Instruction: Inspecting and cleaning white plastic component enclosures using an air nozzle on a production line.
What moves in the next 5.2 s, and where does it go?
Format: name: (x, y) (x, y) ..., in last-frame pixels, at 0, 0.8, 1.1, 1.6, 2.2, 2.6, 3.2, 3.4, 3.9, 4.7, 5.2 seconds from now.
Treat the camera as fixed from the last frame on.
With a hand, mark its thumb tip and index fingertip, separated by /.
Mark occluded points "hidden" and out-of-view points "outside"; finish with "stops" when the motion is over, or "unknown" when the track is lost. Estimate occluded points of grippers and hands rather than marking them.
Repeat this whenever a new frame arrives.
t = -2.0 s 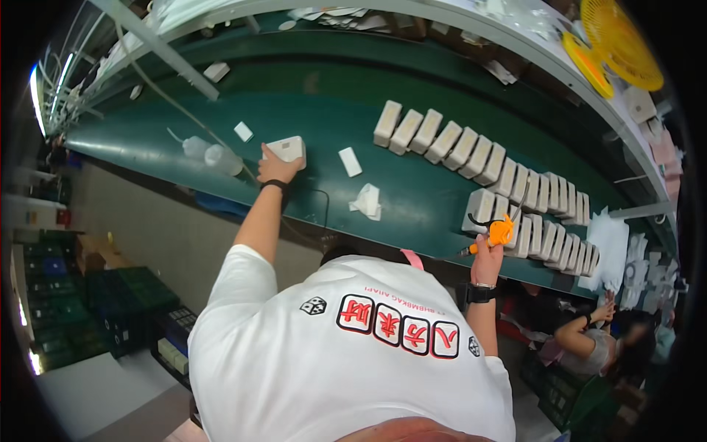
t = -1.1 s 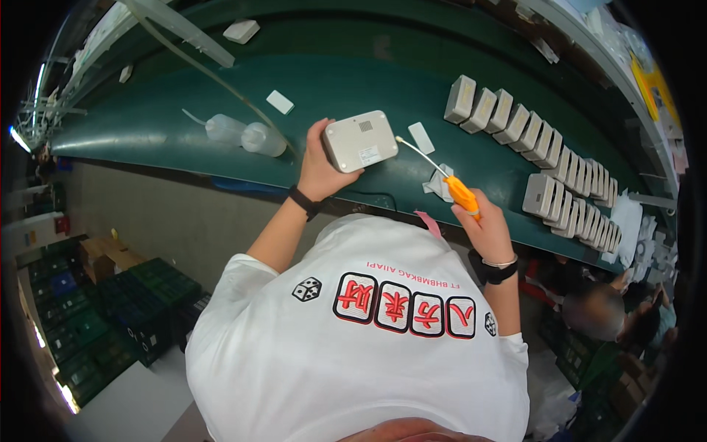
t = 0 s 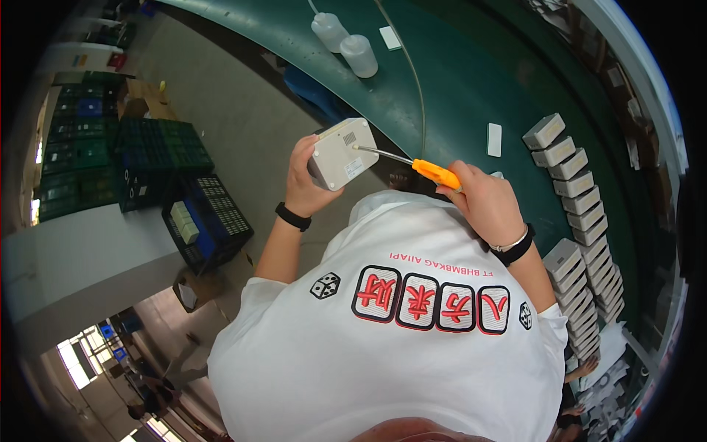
white plastic enclosure with black disc: (344, 154) (323, 153) (317, 148) (371, 130) (440, 119) (489, 153) (532, 205) (549, 242) (553, 250) stops
white plastic enclosure with black disc: outside outside outside outside outside outside outside outside (491, 19) (508, 85) (461, 182)
orange air nozzle gun: (435, 173) (431, 190) (435, 171) (496, 227) (503, 275) (507, 272) (507, 272) (507, 272) (507, 272) (493, 270) (566, 287)
left hand: (341, 179)/(310, 142) (301, 159)/(331, 157) (312, 153)/(317, 150) (342, 124)/(376, 132) (417, 106)/(452, 141) (473, 128)/(490, 167) (510, 141)/(510, 169) (495, 84)/(496, 97) (483, 26)/(479, 34) (479, 85)/(499, 79) (435, 156)/(458, 161)
right hand: (444, 194)/(458, 178) (443, 194)/(457, 184) (437, 193)/(453, 183) (486, 237)/(494, 229) (495, 262)/(501, 264) (476, 262)/(480, 260) (523, 226)/(545, 220) (542, 241)/(556, 251) (461, 278)/(469, 276) (489, 260)/(489, 256) (561, 286)/(566, 278)

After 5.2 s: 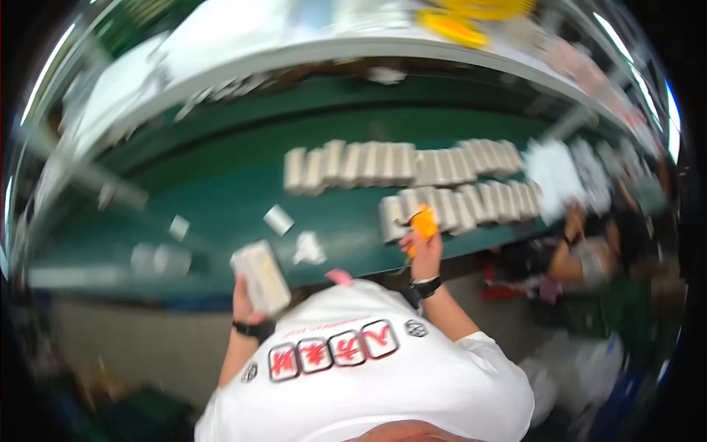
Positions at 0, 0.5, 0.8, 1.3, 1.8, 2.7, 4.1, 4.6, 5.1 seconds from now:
white plastic enclosure with black disc: (261, 276) (208, 337) (207, 348) (212, 347) (215, 354) (206, 352) (283, 256) (372, 213) (374, 225)
orange air nozzle gun: (423, 223) (280, 286) (265, 292) (268, 292) (279, 289) (286, 284) (390, 267) (459, 288) (454, 274)
left hand: (238, 278)/(257, 263) (212, 331)/(214, 326) (218, 343)/(211, 345) (221, 354)/(212, 339) (223, 347)/(232, 336) (221, 336)/(235, 320) (277, 249)/(294, 248) (361, 212)/(373, 216) (362, 227)/(375, 228)
right hand: (411, 232)/(411, 222) (292, 292)/(297, 284) (274, 297)/(283, 284) (276, 296)/(284, 283) (286, 295)/(295, 289) (288, 292)/(296, 283) (385, 280)/(382, 273) (449, 296)/(447, 291) (447, 283)/(445, 280)

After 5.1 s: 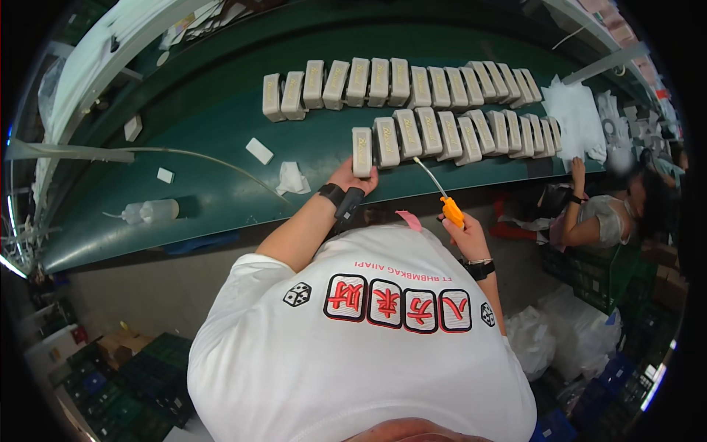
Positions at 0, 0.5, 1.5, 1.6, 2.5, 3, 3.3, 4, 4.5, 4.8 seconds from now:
white plastic enclosure with black disc: (133, 128) (133, 128) (133, 128) (133, 128) (165, 110) (177, 95) (179, 110) (204, 256) (216, 280) (212, 282)
orange air nozzle gun: (453, 212) (448, 203) (366, 197) (355, 197) (337, 242) (325, 203) (319, 194) (273, 216) (265, 233) (257, 229)
crumpled white cloth: (292, 179) (292, 179) (206, 177) (190, 178) (199, 172) stops
small white rectangular pad: (260, 150) (260, 150) (191, 173) (175, 182) (176, 189) stops
left hand: (352, 153)/(366, 155) (342, 168)/(338, 175) (221, 173)/(219, 168) (207, 173)/(204, 170) (170, 103)/(181, 107) (173, 91)/(178, 95) (170, 121)/(178, 113) (191, 273)/(198, 257) (206, 295)/(208, 283) (214, 290)/(204, 287)
right hand: (444, 222)/(443, 219) (441, 213)/(437, 209) (356, 207)/(354, 203) (345, 208)/(345, 203) (322, 245)/(328, 241) (309, 207)/(318, 208) (305, 204)/(316, 199) (279, 225)/(292, 210) (270, 238)/(279, 220) (264, 238)/(273, 221)

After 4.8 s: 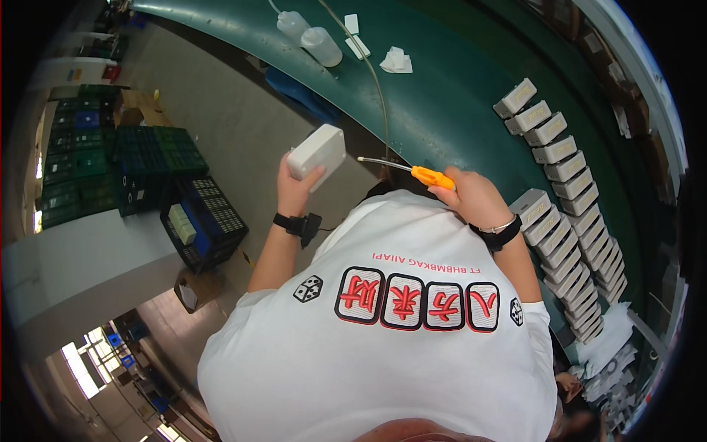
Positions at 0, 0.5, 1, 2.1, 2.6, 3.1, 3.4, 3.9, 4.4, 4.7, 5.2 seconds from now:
white plastic enclosure with black disc: (317, 156) (323, 164) (318, 171) (329, 135) (362, 105) (413, 106) (478, 139) (510, 185) (518, 186) (522, 179) (526, 183)
orange air nozzle gun: (432, 178) (433, 170) (429, 171) (445, 175) (505, 205) (505, 216) (525, 263) (524, 318) (521, 323) (520, 328) (512, 331)
left hand: (313, 165)/(302, 150) (306, 177)/(312, 155) (304, 176)/(325, 175) (310, 142)/(334, 145) (362, 106)/(386, 127) (409, 101)/(429, 130) (458, 132)/(473, 151) (489, 178)/(493, 202) (506, 179)/(514, 197) (508, 172)/(514, 193) (510, 174)/(524, 205)
right hand: (433, 193)/(448, 188) (434, 182)/(449, 185) (432, 184)/(445, 186) (440, 191)/(448, 195) (493, 219)/(492, 210) (489, 228)/(492, 219) (503, 264)/(505, 256) (505, 314)/(506, 307) (505, 313)/(502, 309) (503, 315)/(500, 313) (497, 314)/(503, 312)

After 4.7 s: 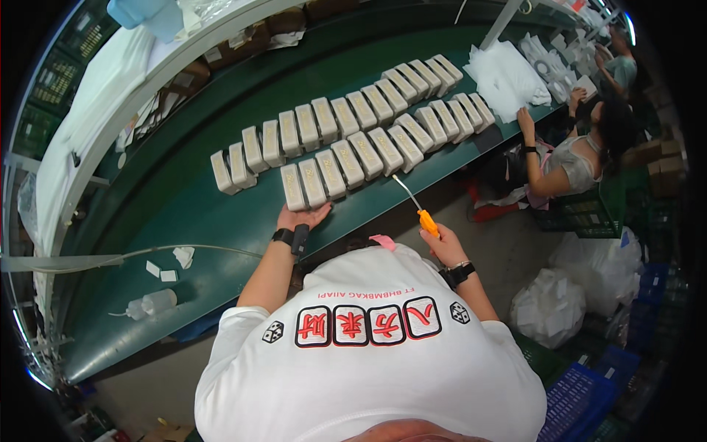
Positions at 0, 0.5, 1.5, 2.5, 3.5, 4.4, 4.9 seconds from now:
orange air nozzle gun: (429, 223) (437, 228) (406, 211) stops
left hand: (289, 196)/(313, 192) (285, 199)/(321, 187) (281, 211)/(322, 204) (289, 193)/(321, 187) (256, 262)/(265, 257) (287, 310)/(292, 315) (284, 292)/(283, 297)
right hand: (422, 233)/(423, 234) (425, 237)/(428, 227) (409, 211)/(413, 192) (388, 164)/(402, 156) (418, 141)/(421, 141) (431, 187)/(431, 184) (412, 216)/(411, 215)

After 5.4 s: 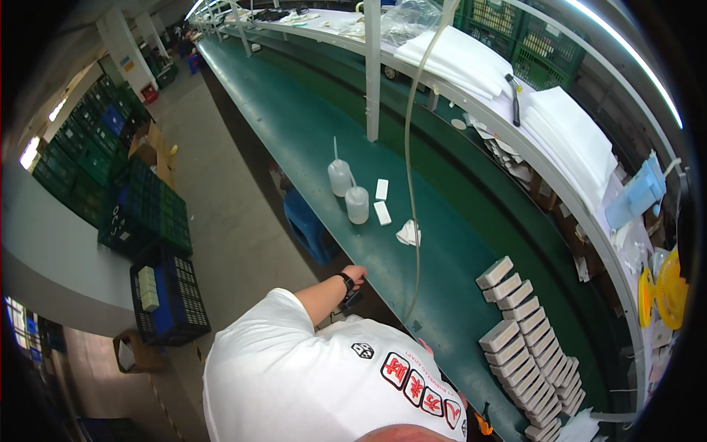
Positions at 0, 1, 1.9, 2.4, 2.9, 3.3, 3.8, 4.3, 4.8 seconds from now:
left hand: (367, 271)/(365, 274) (373, 283)/(370, 281) (375, 290)/(376, 288) (363, 282)/(362, 283) (363, 277)/(358, 279) (360, 280)/(353, 281) (372, 283)/(367, 285) (366, 282)/(366, 282) (361, 277)/(361, 278)
right hand: (457, 391)/(454, 392) (472, 369)/(457, 371) (472, 371)/(454, 371) (456, 368)/(448, 379) (445, 365)/(441, 377) (456, 352)/(445, 362) (475, 379)/(459, 377) (470, 368)/(458, 373) (471, 364)/(459, 370)

